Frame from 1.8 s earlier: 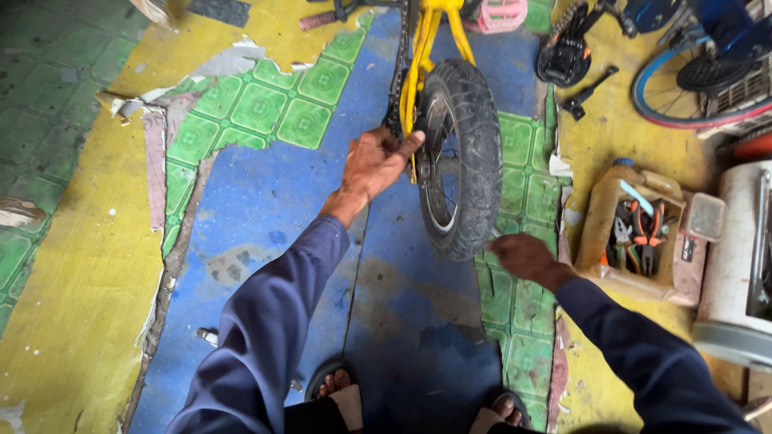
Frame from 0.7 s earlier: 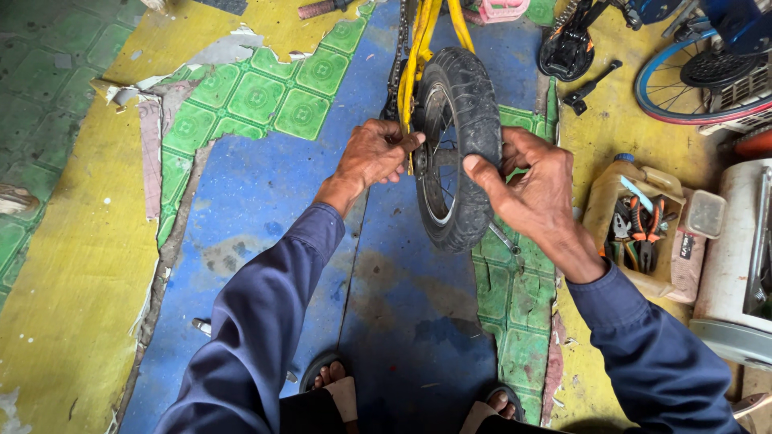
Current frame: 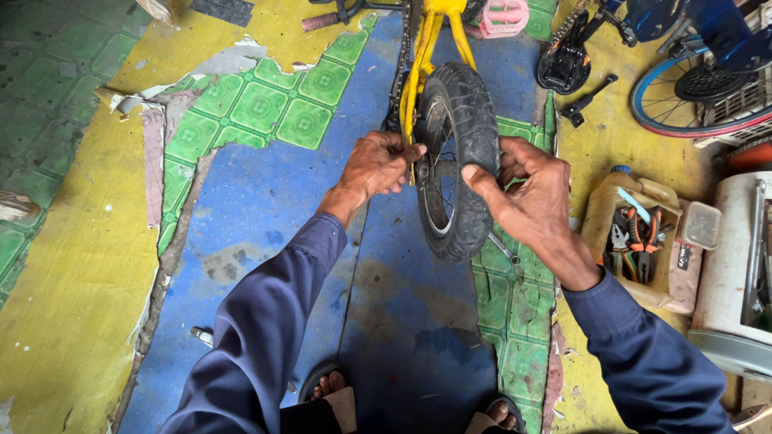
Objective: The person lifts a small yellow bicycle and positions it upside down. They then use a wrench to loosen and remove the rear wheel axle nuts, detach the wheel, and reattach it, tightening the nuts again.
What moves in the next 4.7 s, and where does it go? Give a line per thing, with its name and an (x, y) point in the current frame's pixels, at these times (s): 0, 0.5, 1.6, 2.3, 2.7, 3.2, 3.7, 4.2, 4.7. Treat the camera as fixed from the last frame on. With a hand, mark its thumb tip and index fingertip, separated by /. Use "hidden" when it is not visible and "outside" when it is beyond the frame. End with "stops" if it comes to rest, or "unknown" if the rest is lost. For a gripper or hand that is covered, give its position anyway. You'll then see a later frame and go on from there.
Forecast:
small metal axle nut: hidden hidden (389, 183) (392, 179) (398, 173) stops
left hand: (423, 149)/(413, 161) (423, 146)/(412, 162) (390, 173)/(391, 175) (391, 172)/(392, 175) (403, 161)/(398, 177) (402, 157)/(404, 179) (403, 155)/(404, 174) (400, 165)/(399, 178) (403, 153)/(392, 179)
right hand: (473, 170)/(485, 144) (474, 167)/(483, 143) (478, 167)/(474, 162) (483, 167)/(480, 167) (485, 174)/(485, 163) (487, 167)/(488, 160) (486, 165)/(486, 158) (483, 169)/(480, 163) (482, 166)/(479, 165)

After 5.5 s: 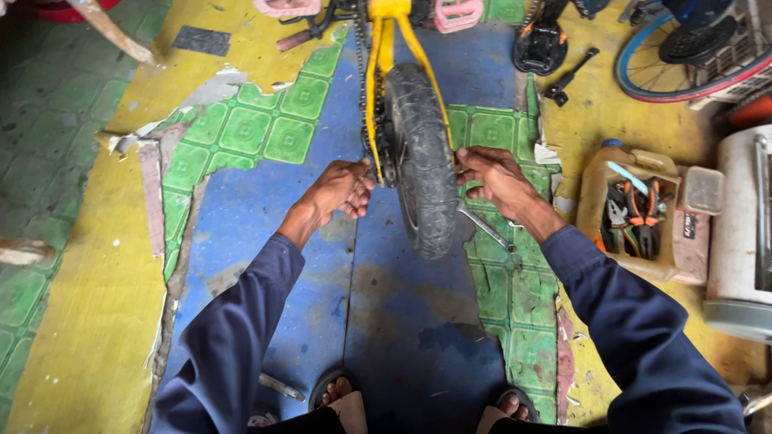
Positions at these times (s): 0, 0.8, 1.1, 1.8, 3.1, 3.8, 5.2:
left hand: (371, 156)/(371, 185) (378, 169)/(378, 170) (371, 173)/(373, 171) (372, 159)/(371, 183) (368, 167)/(369, 176) (367, 168)/(368, 176) (351, 140)/(362, 146)

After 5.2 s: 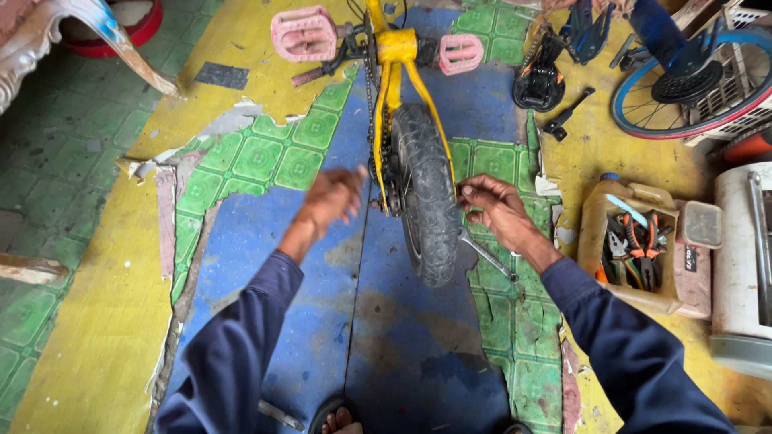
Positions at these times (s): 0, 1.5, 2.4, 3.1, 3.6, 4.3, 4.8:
left hand: (360, 172)/(370, 178) (352, 147)/(350, 129) (376, 178)/(375, 210) (374, 190)/(373, 208) (369, 182)/(369, 215) (371, 183)/(373, 212) (558, 407)/(547, 379)

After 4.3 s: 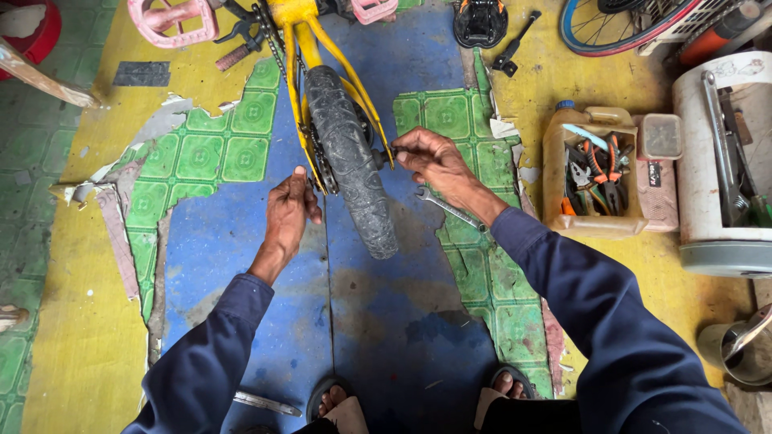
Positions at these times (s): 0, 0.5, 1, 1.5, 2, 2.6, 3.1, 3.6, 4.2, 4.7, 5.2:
small metal axle nut: (311, 183) (286, 189) (286, 189) (317, 182) stops
left hand: (303, 160)/(314, 190) (446, 377)/(427, 351) (395, 395)/(375, 391) (316, 193)/(312, 181) (310, 169)/(316, 199) (308, 168)/(315, 199) (312, 169)/(316, 191) (312, 172)/(319, 189) (313, 165)/(320, 195) (310, 166)/(321, 194) (314, 171)/(317, 189)
right hand: (398, 154)/(395, 150) (407, 148)/(405, 150) (427, 143)/(425, 146) (402, 152)/(397, 146) (403, 141)/(408, 159) (398, 143)/(402, 158) (397, 142)/(405, 154) (400, 144)/(405, 156) (400, 150)/(394, 146) stops

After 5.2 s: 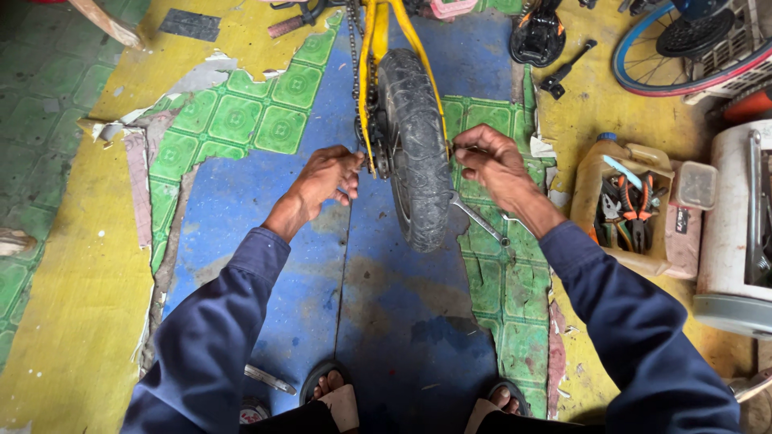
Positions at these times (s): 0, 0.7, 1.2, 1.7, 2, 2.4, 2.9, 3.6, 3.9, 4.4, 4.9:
left hand: (364, 152)/(362, 171) (370, 146)/(376, 167) (368, 152)/(373, 158) (362, 142)/(363, 176) (363, 144)/(360, 179) (362, 151)/(362, 171) stops

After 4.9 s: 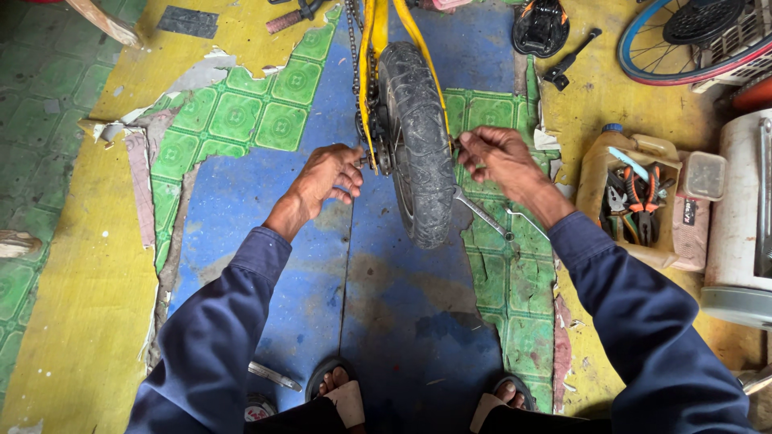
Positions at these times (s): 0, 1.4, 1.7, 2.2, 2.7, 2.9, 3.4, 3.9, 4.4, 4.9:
small metal axle nut: (362, 160) (361, 161) (360, 160) (362, 161) (362, 160) (362, 161) (358, 162) (358, 164) (353, 180) hidden
small metal axle nut: (458, 143) (459, 145) (458, 143) (459, 145) (460, 144) (460, 145) (467, 147) (461, 186) (455, 220) (455, 220)
left hand: (358, 145)/(359, 166) (353, 137)/(361, 172) (359, 141)/(358, 174) (364, 153)/(361, 171) (357, 149)/(358, 159) (362, 156)/(360, 166) (360, 144)/(354, 175) (357, 150)/(360, 170) (357, 182)/(360, 192) (385, 253)/(370, 249)
right hand: (459, 136)/(455, 144) (466, 131)/(458, 144) (464, 148)/(457, 138) (464, 139)/(458, 146) (468, 136)/(463, 144) (467, 141)/(461, 145) (472, 162)/(462, 149) (450, 202)/(438, 192) (451, 161)/(444, 140) (457, 156)/(452, 147)

